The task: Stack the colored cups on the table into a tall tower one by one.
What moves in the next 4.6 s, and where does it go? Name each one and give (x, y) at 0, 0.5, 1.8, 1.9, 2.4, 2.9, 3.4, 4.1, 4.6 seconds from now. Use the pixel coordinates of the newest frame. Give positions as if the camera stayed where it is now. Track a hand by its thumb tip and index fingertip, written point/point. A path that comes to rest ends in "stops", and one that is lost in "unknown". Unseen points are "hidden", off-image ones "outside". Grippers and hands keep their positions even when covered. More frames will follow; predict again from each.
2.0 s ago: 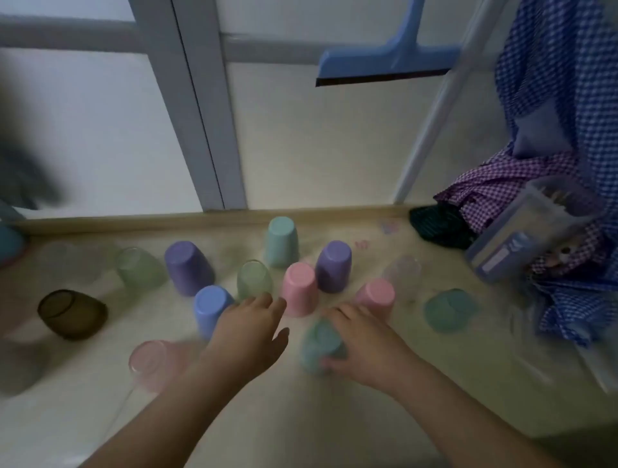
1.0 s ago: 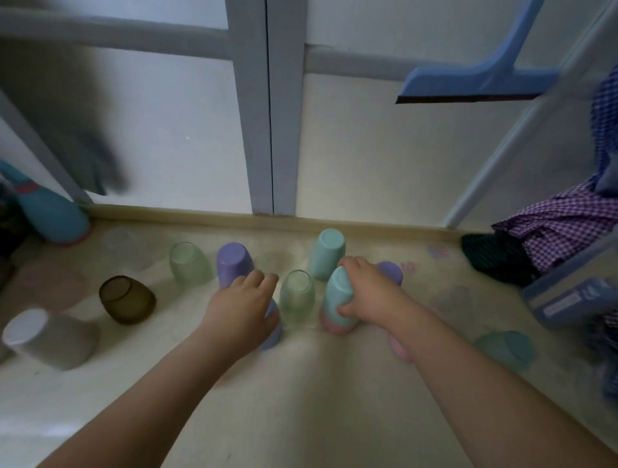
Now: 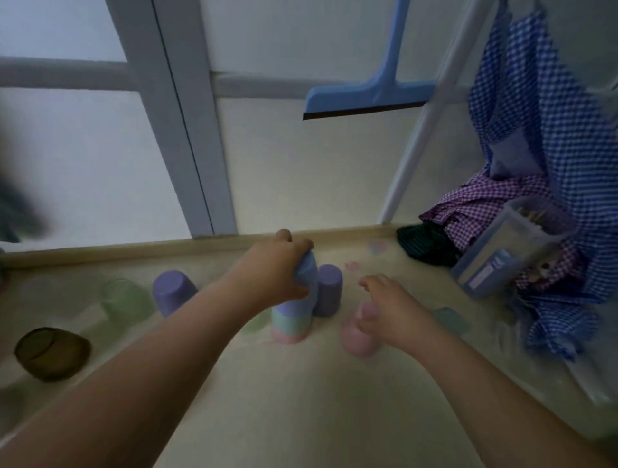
blue opaque cup: (298, 287) (296, 291) (288, 315) stops
pink opaque cup: (360, 331) (358, 327) (284, 276) (286, 275) (287, 297) stops
purple opaque cup: (175, 292) (175, 292) (177, 298) (181, 298) (202, 230) (296, 260) (294, 269) stops
purple opaque cup: (327, 290) (327, 290) (327, 290) (327, 290) (327, 290) (327, 290) (324, 289) (346, 273) (367, 267)
mint green opaque cup: (265, 266) (265, 266) (265, 266) (265, 266) (265, 266) (265, 266) (265, 266) (265, 262) (257, 244)
white opaque cup: outside outside outside outside (91, 358) (194, 310) (280, 269) hidden hidden
left hand: (302, 285)/(310, 243) (306, 268)/(303, 236) (174, 291)/(166, 257) (180, 293)/(166, 262) (206, 239)/(192, 195) (311, 268)/(309, 214) (232, 243)/(225, 217) (263, 252)/(258, 226) (262, 251)/(250, 228)
right hand: (354, 317)/(356, 279) (357, 337)/(357, 299) (284, 287)/(279, 231) (284, 286)/(279, 227) (297, 281)/(306, 221) (347, 296)/(351, 250) (330, 293)/(322, 249) (340, 288)/(337, 244) (356, 282)/(367, 228)

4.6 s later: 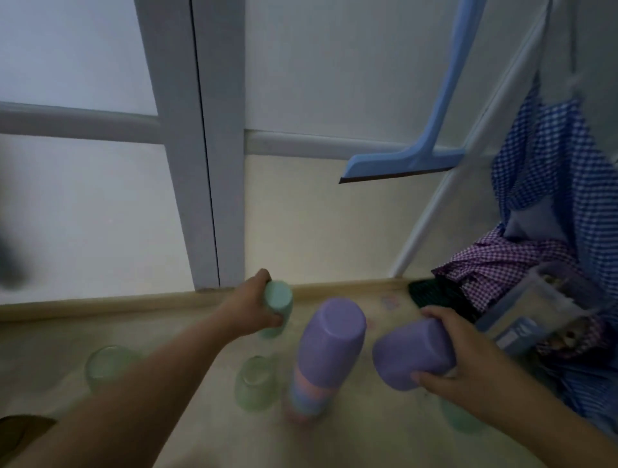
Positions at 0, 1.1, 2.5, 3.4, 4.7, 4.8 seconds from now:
purple opaque cup: (413, 354) (335, 327) (328, 355) stops
mint green opaque cup: (275, 308) (264, 264) (344, 320) stops
left hand: (283, 319)/(271, 292) (302, 263)/(273, 191) outside outside outside outside
right hand: (405, 374)/(414, 311) (340, 346)/(337, 254) outside/(111, 420) outside outside outside

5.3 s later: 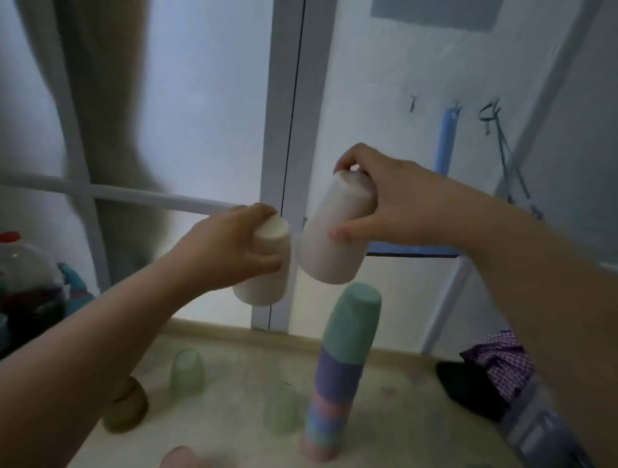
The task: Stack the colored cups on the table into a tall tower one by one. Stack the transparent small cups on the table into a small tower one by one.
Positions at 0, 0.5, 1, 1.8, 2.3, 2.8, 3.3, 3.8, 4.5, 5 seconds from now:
white opaque cup: (337, 228) (361, 287) (357, 299) (350, 312) (346, 320) (346, 320) (346, 320) hidden hidden hidden
white opaque cup: (264, 261) (302, 261) (340, 221) (361, 276) (361, 276) (361, 276) (361, 276) hidden hidden hidden
transparent pink small cup: (181, 458) (181, 458) (181, 458) (181, 458) (181, 458) (181, 458) outside (102, 363) (108, 395) (108, 395)
left hand: (289, 254)/(281, 210) (323, 252)/(317, 206) (362, 208)/(350, 170) (485, 364)/(475, 336) (398, 451)/(394, 425) (201, 462)/(201, 430) outside/(187, 440) (110, 366)/(108, 328) (101, 365)/(102, 345) (51, 387)/(55, 366)
right hand: (329, 229)/(332, 173) (353, 287)/(351, 243) (368, 292)/(372, 240) (493, 410)/(494, 383) outside/(413, 445) outside/(259, 445) outside/(225, 432) (148, 424)/(160, 390) (163, 379)/(174, 348) (165, 381)/(174, 357)

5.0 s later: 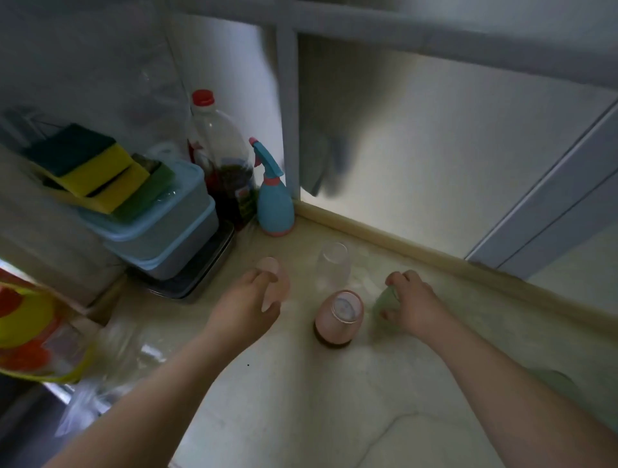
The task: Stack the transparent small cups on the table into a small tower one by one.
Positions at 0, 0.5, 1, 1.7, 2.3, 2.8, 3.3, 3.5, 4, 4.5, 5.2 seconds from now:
transparent green small cup: (390, 306) (407, 314) (349, 303) (340, 306) (340, 325) stops
transparent pink small cup: (272, 281) (276, 283) (284, 288) (319, 256) (344, 295) stops
clear colorless small cup: (333, 265) (333, 265) (333, 265) (333, 265) (333, 265) (333, 265) (335, 257) (332, 218) (499, 338) (468, 371) (374, 224)
transparent green small cup: (555, 386) (555, 386) (555, 386) (555, 386) (555, 386) (555, 386) (555, 386) (555, 386) (555, 386) (535, 396) (475, 274)
left hand: (279, 298)/(276, 272) (278, 287)/(273, 254) (299, 308)/(290, 252) (336, 269)/(322, 208) (351, 259)/(339, 230) (334, 242)/(330, 221) (342, 264)/(339, 233) (347, 223)/(341, 187) (539, 354)/(533, 300) (502, 387)/(487, 327) (404, 219)/(378, 165)
right hand: (382, 313)/(387, 283) (394, 329)/(395, 288) (343, 324)/(339, 268) (343, 320)/(354, 259) (385, 306)/(389, 279) (397, 289)/(398, 270) (402, 305)/(403, 285) (424, 317)/(424, 294) (540, 406)/(544, 365) (527, 399)/(567, 371) (452, 278)/(475, 222)

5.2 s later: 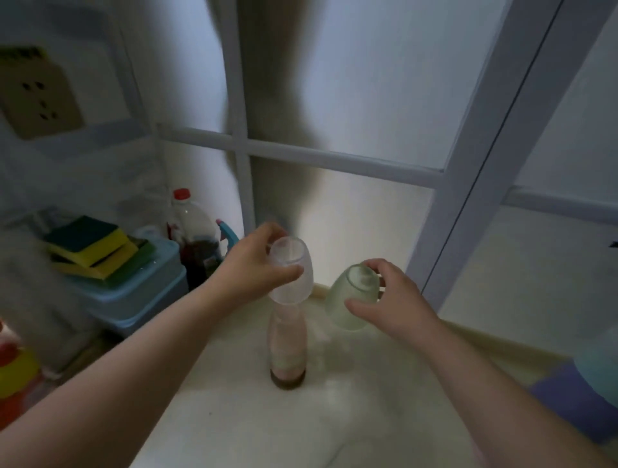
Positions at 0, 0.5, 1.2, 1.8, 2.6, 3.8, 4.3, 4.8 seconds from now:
clear colorless small cup: (291, 270) (290, 313) (284, 329) hidden hidden hidden hidden hidden
transparent green small cup: (352, 296) (333, 307) (287, 295) (293, 306) stops
transparent teal small cup: outside outside outside outside outside outside outside (371, 351)
clear colorless small cup: outside outside outside outside outside outside outside (282, 331)
left hand: (306, 266)/(291, 236) (302, 304)/(289, 276) (229, 298)/(229, 278) (475, 393)/(462, 363) outside outside outside/(541, 451) (308, 355)/(293, 281)
right hand: (343, 302)/(356, 267) (324, 310)/(337, 274) (277, 299)/(291, 264) (471, 393)/(471, 369) outside outside outside (362, 369)/(365, 301)

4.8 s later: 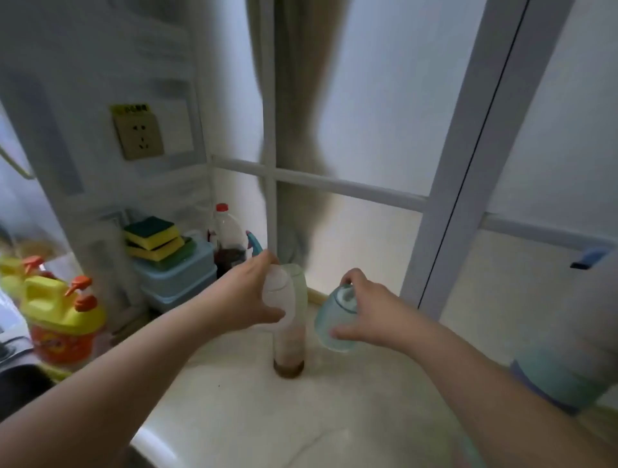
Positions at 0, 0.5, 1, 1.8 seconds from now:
transparent teal small cup: (337, 318) (280, 249) (283, 266) (289, 280)
clear colorless small cup: (274, 298) (239, 255) (243, 245) (289, 251)
left hand: (289, 312)/(285, 261) (249, 264)/(244, 225) (253, 253)/(243, 218) (293, 254)/(287, 227)
right hand: (329, 330)/(339, 284) (280, 265)/(294, 229) (280, 283)/(292, 249) (323, 285)/(326, 268)

